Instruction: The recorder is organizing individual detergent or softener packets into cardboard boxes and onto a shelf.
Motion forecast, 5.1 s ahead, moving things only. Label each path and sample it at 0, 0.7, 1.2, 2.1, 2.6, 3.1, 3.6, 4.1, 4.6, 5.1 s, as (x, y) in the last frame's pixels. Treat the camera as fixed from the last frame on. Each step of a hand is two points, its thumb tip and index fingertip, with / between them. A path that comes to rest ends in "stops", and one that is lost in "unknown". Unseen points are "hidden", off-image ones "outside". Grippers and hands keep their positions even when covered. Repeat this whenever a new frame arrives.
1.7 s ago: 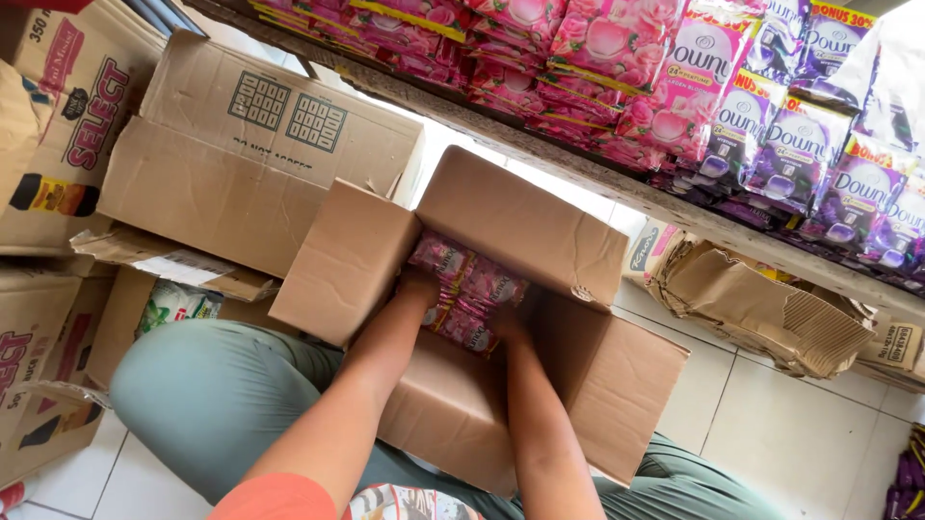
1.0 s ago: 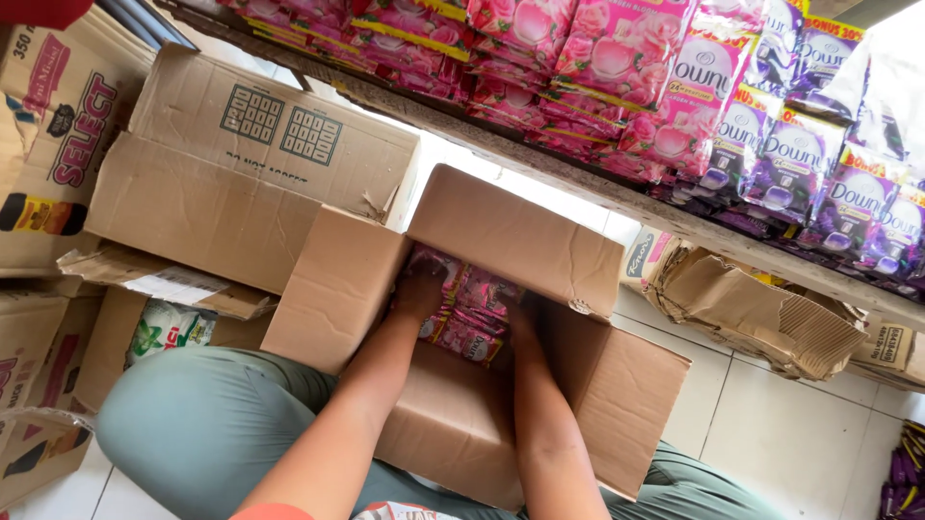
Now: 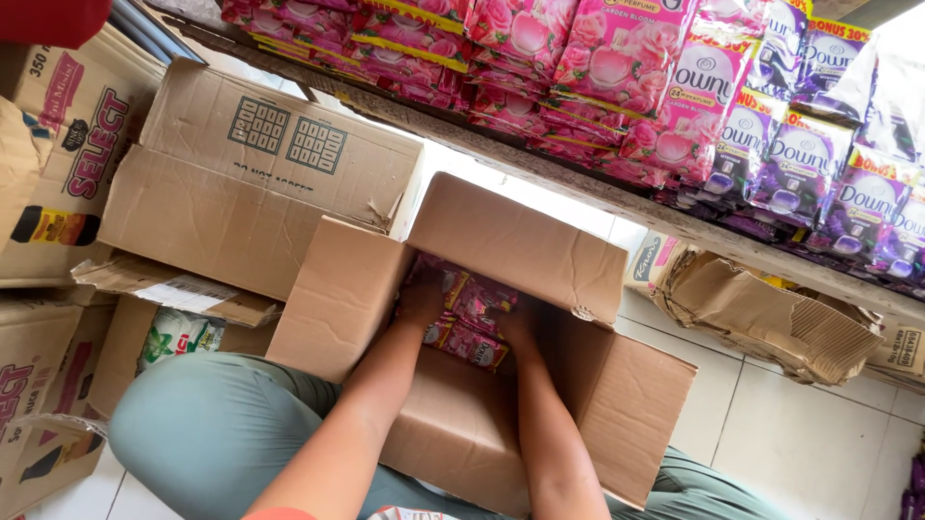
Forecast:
bundle of pink Downy sachets: (465, 313) (507, 361) (531, 390) (513, 312) (504, 319) (507, 309) (531, 296) (593, 135) outside outside
left hand: (432, 290)/(437, 266) (497, 277)/(498, 269) (518, 446)/(561, 432) (420, 330)/(487, 327) (414, 328)/(480, 327) (422, 320)/(475, 323) (430, 445)/(418, 393) outside/(312, 286) (149, 285)/(182, 127) (85, 101)/(40, 11)
right hand: (486, 308)/(502, 288) (550, 414)/(540, 378) outside/(596, 505) (485, 414)/(483, 346) (523, 422)/(508, 341) (552, 395)/(544, 327) (511, 387)/(518, 344) (555, 189)/(486, 129) outside outside

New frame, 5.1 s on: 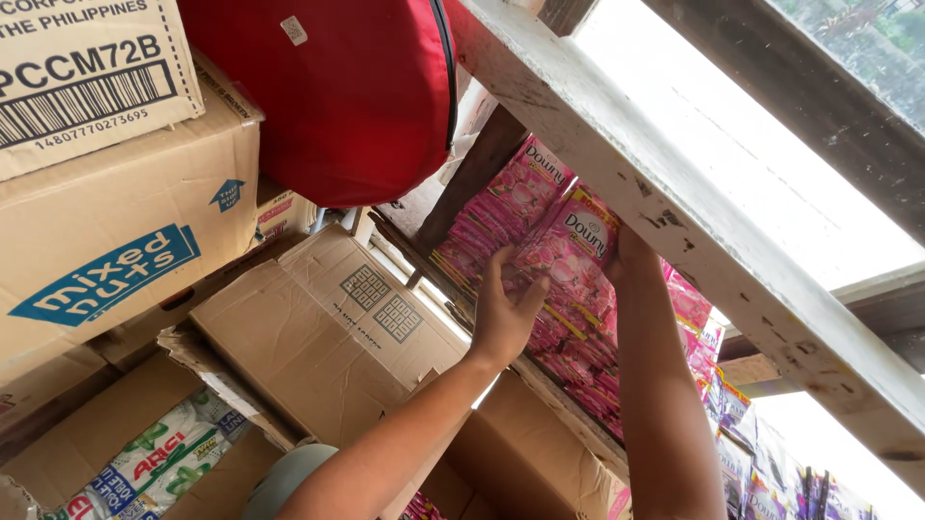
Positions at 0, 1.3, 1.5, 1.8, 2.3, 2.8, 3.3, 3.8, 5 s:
bundle of pink Downy sachets: (568, 253) (561, 240) (563, 242) (557, 249) (549, 250) (524, 185) stops
left hand: (545, 280)/(520, 248) (553, 319)/(544, 260) (551, 323)/(557, 274) (551, 324)/(555, 277) (546, 328)/(552, 275) (546, 323)/(549, 289) (503, 485)/(517, 467) (407, 506)/(408, 496) (411, 516)/(416, 508)
right hand: (635, 205)/(619, 202) (605, 194)/(609, 193) (587, 183)/(597, 175) (537, 170)/(551, 141) (531, 158)/(544, 137) (568, 299)/(568, 284) (483, 502)/(475, 492) outside/(438, 509) outside

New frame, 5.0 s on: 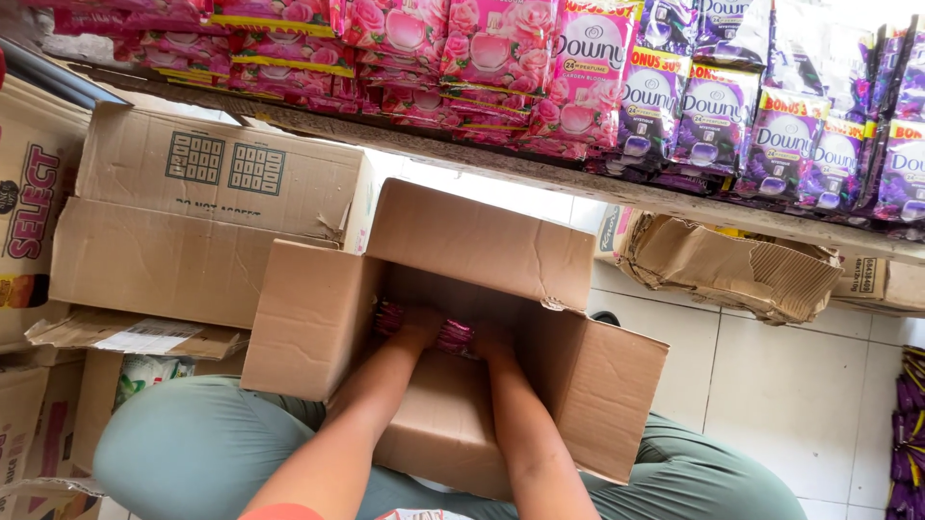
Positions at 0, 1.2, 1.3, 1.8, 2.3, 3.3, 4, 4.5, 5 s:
bundle of pink Downy sachets: (434, 329) (431, 357) (442, 392) (505, 487) (495, 515) (619, 341) (616, 32) (625, 20) (617, 37)
left hand: (427, 335)/(435, 323) (430, 357)/(444, 338) (441, 390)/(459, 369) (506, 489)/(532, 430) outside/(510, 440) (542, 455)/(547, 355) (604, 96)/(612, 94) (559, 95)/(570, 92) (621, 197)/outside
right hand: (532, 401)/(524, 374) (517, 322)/(513, 297) (554, 340)/(550, 322) (605, 477)/(557, 396) (612, 434)/(543, 382) (729, 243)/(729, 184) outside outside outside

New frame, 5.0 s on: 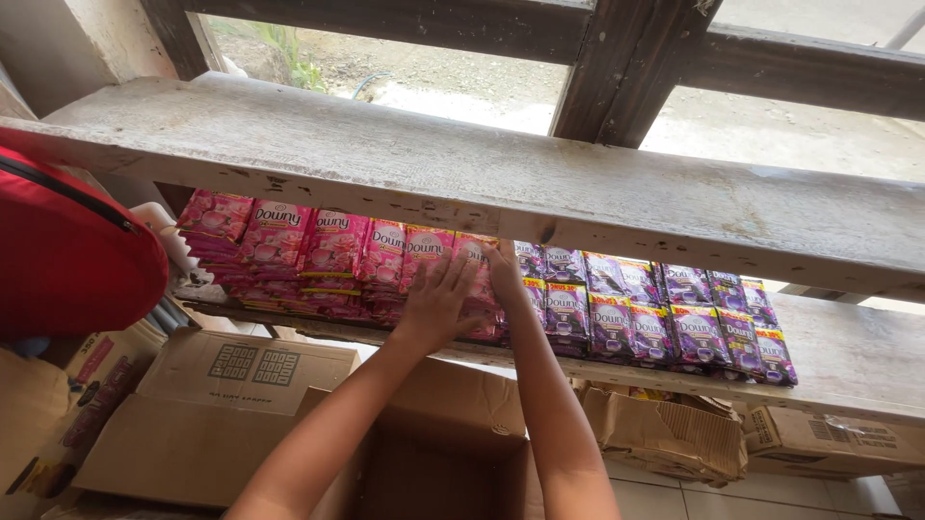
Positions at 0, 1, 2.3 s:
bundle of pink Downy sachets: (474, 272) (474, 269) (488, 233)
left hand: (487, 321)/(471, 261) (478, 310)/(470, 260) (401, 392)/(406, 365)
right hand: (486, 244)/(486, 225) (503, 226)/(487, 227) (570, 372)/(593, 356)

